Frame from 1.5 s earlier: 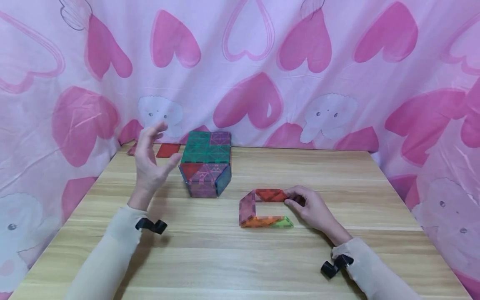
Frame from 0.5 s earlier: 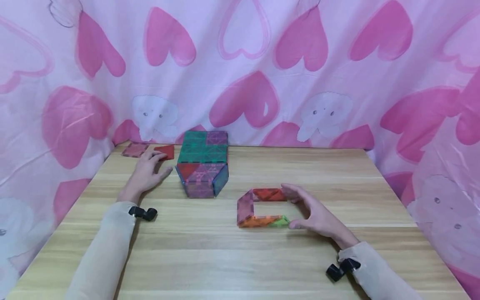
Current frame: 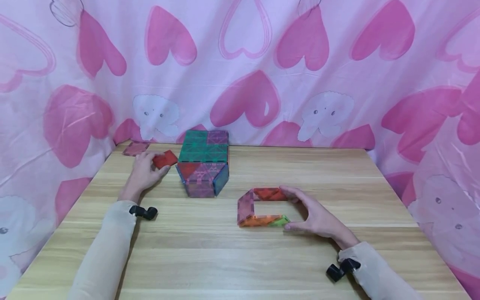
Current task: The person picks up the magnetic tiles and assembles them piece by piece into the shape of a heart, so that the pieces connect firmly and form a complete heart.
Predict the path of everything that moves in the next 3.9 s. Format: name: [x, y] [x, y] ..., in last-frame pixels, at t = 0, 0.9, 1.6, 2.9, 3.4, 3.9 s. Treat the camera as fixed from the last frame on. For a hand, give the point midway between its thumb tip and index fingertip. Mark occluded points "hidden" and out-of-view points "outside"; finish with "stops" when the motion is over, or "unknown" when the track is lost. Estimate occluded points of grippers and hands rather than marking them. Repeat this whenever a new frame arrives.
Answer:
red square magnetic tile: [165, 159] [199, 138] [268, 201] stops
pink square magnetic tile: [136, 149] [136, 149] [136, 149] [136, 149] [138, 149] [146, 156]
left hand: [164, 161] [194, 138] [266, 200] [145, 131] [138, 153] [145, 163]

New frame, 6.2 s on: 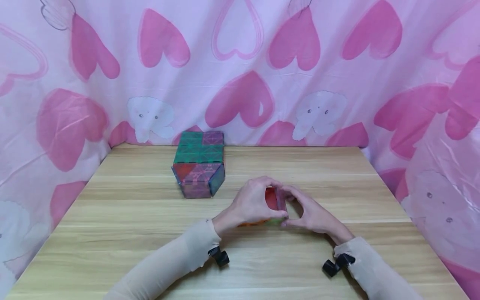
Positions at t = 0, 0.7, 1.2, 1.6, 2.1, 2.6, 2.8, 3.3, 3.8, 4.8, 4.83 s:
red square magnetic tile: [270, 198] [263, 200] [265, 204] [263, 213] [265, 212] [281, 192] [284, 184] [284, 180] hidden hidden hidden
small red and pink trapezoid tile assembly: [269, 206] [261, 207] [261, 204] [263, 200] [264, 200] [274, 182] [275, 176] [273, 174] [263, 170] [250, 152] [249, 151]
large green and purple tile assembly: [199, 163] [199, 163] [199, 163] [199, 163] [199, 163] [199, 163] [197, 162] [199, 163] [211, 173] [227, 179] [227, 178]
left hand: [287, 202] [254, 202] [253, 205] [253, 202] [231, 167] [173, 145] [174, 152] [178, 155] [191, 163] [203, 175] [203, 176]
right hand: [280, 208] [280, 209] [282, 204] [282, 204] [283, 199] [302, 181] [304, 180] [284, 179] [274, 173] [268, 170] [269, 170]

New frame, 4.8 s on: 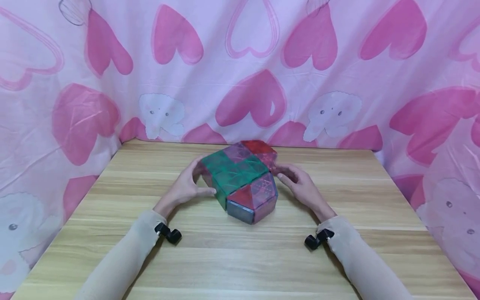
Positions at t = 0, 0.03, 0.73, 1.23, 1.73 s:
small red and pink trapezoid tile assembly: [260, 152] [259, 152] [249, 156] [246, 161] [225, 162]
large green and purple tile assembly: [239, 180] [239, 179] [266, 190] [270, 190] [252, 190]
left hand: [212, 174] [212, 175] [230, 221] [227, 189] [212, 180]
right hand: [278, 172] [279, 171] [315, 181] [315, 181] [291, 182]

